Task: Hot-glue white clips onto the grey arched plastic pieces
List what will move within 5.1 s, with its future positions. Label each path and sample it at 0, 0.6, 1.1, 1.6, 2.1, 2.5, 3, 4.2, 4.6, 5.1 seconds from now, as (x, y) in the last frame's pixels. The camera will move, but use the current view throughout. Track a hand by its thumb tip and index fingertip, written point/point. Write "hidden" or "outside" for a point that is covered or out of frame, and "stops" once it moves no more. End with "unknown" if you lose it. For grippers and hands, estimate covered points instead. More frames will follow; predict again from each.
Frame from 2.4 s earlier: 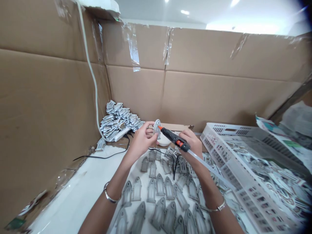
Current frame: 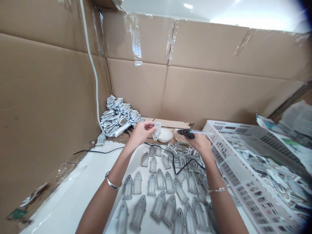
black and orange hot glue gun: (186, 134) (187, 139) (186, 139) (188, 139) (189, 134) (177, 132) (175, 134) hidden (177, 134) (185, 128)
grey arched plastic piece: (157, 131) (120, 105) hidden hidden hidden hidden hidden hidden hidden hidden
grey arched plastic piece: (145, 159) (145, 159) (145, 159) (145, 159) (148, 146) (158, 124) (159, 124) (157, 131) stops
left hand: (158, 128)/(158, 127) (119, 104)/(119, 104) (119, 110)/(117, 111) (148, 162)/(140, 162) (151, 146)/(145, 147) (162, 127)/(157, 122) (164, 128)/(158, 123) (158, 128)/(157, 128) stops
right hand: (186, 136)/(189, 136) (187, 143)/(191, 144) (186, 143)/(190, 144) (190, 143)/(192, 143) (189, 137)/(190, 138) (178, 135)/(176, 135) (179, 135)/(178, 138) unknown

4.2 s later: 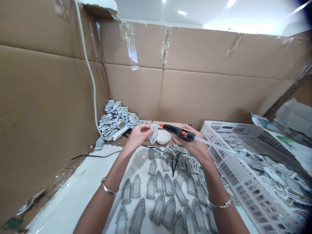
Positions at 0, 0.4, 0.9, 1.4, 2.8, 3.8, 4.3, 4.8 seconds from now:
black and orange hot glue gun: hidden (174, 135) (182, 129) (188, 139) (186, 135) (174, 135) (183, 132) (190, 138)
grey arched plastic piece: (154, 133) (156, 134) (154, 133) (137, 126) hidden hidden hidden hidden
grey arched plastic piece: (127, 191) (127, 191) (127, 191) (127, 191) (127, 189) (159, 130) stops
left hand: (155, 130)/(154, 130) (158, 131)/(155, 130) (156, 130)/(154, 129) (136, 123)/(135, 122) (133, 180)/(129, 178) (165, 132)/(157, 127) (161, 133)/(155, 128) (160, 134)/(153, 132)

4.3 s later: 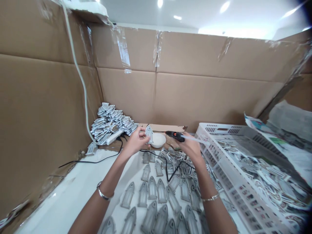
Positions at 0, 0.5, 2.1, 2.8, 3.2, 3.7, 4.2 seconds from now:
black and orange hot glue gun: (176, 136) (184, 141) (168, 137) (183, 143) (183, 143) (185, 142) (172, 134)
grey arched plastic piece: (149, 134) (151, 135) (148, 138) (131, 147) (124, 155) (124, 155) hidden
grey arched plastic piece: (128, 195) (128, 195) (128, 195) (128, 195) (128, 195) (130, 196) (143, 144)
left hand: (153, 138)/(147, 133) (151, 139)/(145, 137) (147, 135)/(149, 134) (133, 144)/(133, 143) unknown
right hand: (176, 138)/(177, 140) (186, 145)/(188, 146) (168, 140)/(169, 143) (184, 148)/(188, 148) (183, 148)/(186, 148) (186, 147)/(188, 147) (172, 137)/(173, 140)

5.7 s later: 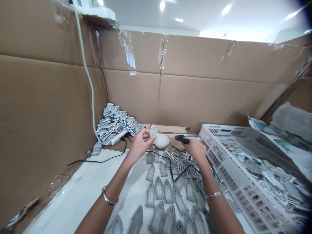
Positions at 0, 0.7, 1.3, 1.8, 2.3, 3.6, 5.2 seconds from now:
black and orange hot glue gun: (182, 139) (182, 136) (175, 139) (173, 140) (172, 140) (186, 140) (186, 142)
grey arched plastic piece: (154, 134) (157, 141) (157, 142) (157, 143) (157, 143) (131, 154) (129, 155)
left hand: (158, 137)/(151, 135) (159, 137)/(154, 141) (158, 138)/(156, 140) (159, 138)/(157, 140) (158, 138)/(155, 140) (133, 151)/(131, 149) (136, 145)/(132, 148)
right hand: (184, 141)/(185, 141) (182, 138)/(183, 140) (175, 142)/(175, 144) (175, 143)/(176, 145) (174, 143)/(176, 147) (187, 144)/(190, 145) (187, 146)/(189, 146)

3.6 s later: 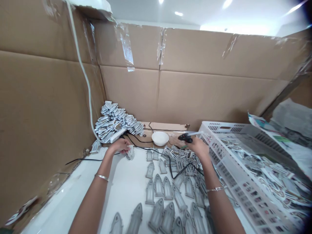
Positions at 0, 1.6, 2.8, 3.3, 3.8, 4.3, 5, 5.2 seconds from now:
black and orange hot glue gun: (186, 138) (185, 140) (183, 136) (178, 131) (173, 136) (174, 137) (182, 136) (183, 141)
grey arched plastic piece: (149, 155) (149, 155) (151, 150) (151, 126) (152, 127) (155, 129) stops
left hand: (132, 149)/(130, 147) (135, 144)/(131, 146) (149, 154)/(145, 151) (155, 131)/(149, 125) (156, 132)/(152, 125) (158, 133)/(155, 126) (157, 134)/(152, 129) (158, 134)/(151, 130)
right hand: (186, 142)/(189, 142) (186, 144)/(189, 144) (184, 141)/(185, 140) (178, 134)/(179, 137) (176, 139)/(173, 138) (177, 139)/(177, 142) (183, 139)/(185, 140) (184, 145)/(186, 145)

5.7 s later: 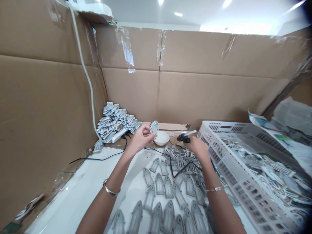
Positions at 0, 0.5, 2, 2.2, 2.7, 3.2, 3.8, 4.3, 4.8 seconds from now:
black and orange hot glue gun: (184, 138) (181, 131) (172, 135) (173, 135) (172, 135) (172, 135) (169, 137) (168, 137) (173, 136)
grey arched plastic piece: (154, 129) (155, 134) (155, 135) (154, 135) (155, 135) (154, 135) (155, 137) stops
left hand: (158, 135)/(150, 132) (156, 131)/(154, 134) (156, 132)/(155, 133) (155, 132)/(155, 131) (156, 132)/(154, 133) stops
right hand: (186, 142)/(188, 142) (180, 133)/(182, 137) (173, 139)/(173, 140) (174, 139)/(173, 139) (174, 139)/(173, 140) (173, 139)/(173, 140) (172, 140)/(171, 140) (171, 141)/(170, 141) (173, 139)/(173, 141)

